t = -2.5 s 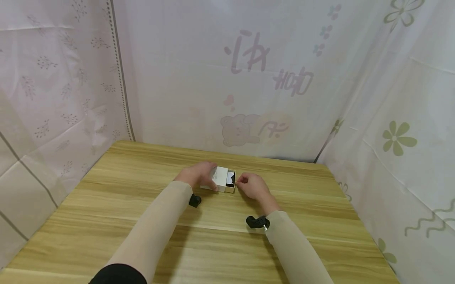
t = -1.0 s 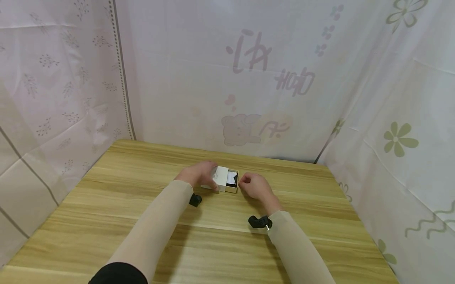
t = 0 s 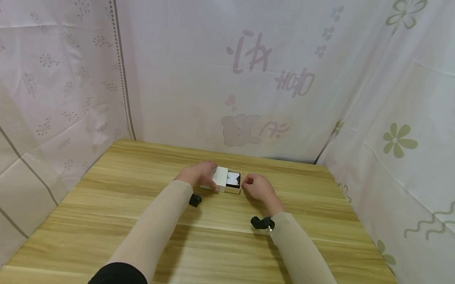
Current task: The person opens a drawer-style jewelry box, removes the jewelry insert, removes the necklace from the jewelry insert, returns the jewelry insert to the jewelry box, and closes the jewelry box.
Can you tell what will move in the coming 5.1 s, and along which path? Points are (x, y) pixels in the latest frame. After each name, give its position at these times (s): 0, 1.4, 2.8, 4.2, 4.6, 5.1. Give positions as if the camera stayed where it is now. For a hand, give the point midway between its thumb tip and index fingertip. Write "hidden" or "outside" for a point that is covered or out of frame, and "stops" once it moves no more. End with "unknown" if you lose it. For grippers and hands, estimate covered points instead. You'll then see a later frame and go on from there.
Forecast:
right hand: (251, 186) (254, 186) (255, 186) (245, 181) (245, 180) (248, 173)

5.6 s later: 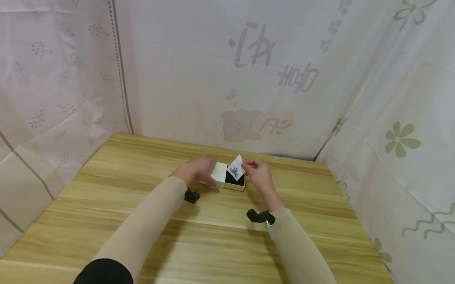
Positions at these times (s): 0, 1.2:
clear plastic pouch with necklace on white card: (237, 168) (237, 153)
left hand: (226, 171) (240, 146)
right hand: (250, 164) (251, 148)

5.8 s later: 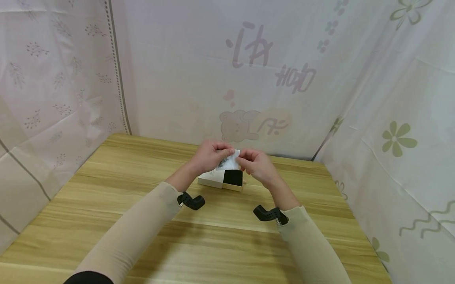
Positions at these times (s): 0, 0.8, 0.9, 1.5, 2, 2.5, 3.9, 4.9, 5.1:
clear plastic pouch with necklace on white card: (230, 161) (234, 153) (233, 154) (233, 156) (235, 155) (238, 152) stops
left hand: (242, 151) (243, 157) (244, 159) (241, 160) (240, 161) (244, 155) (246, 153) stops

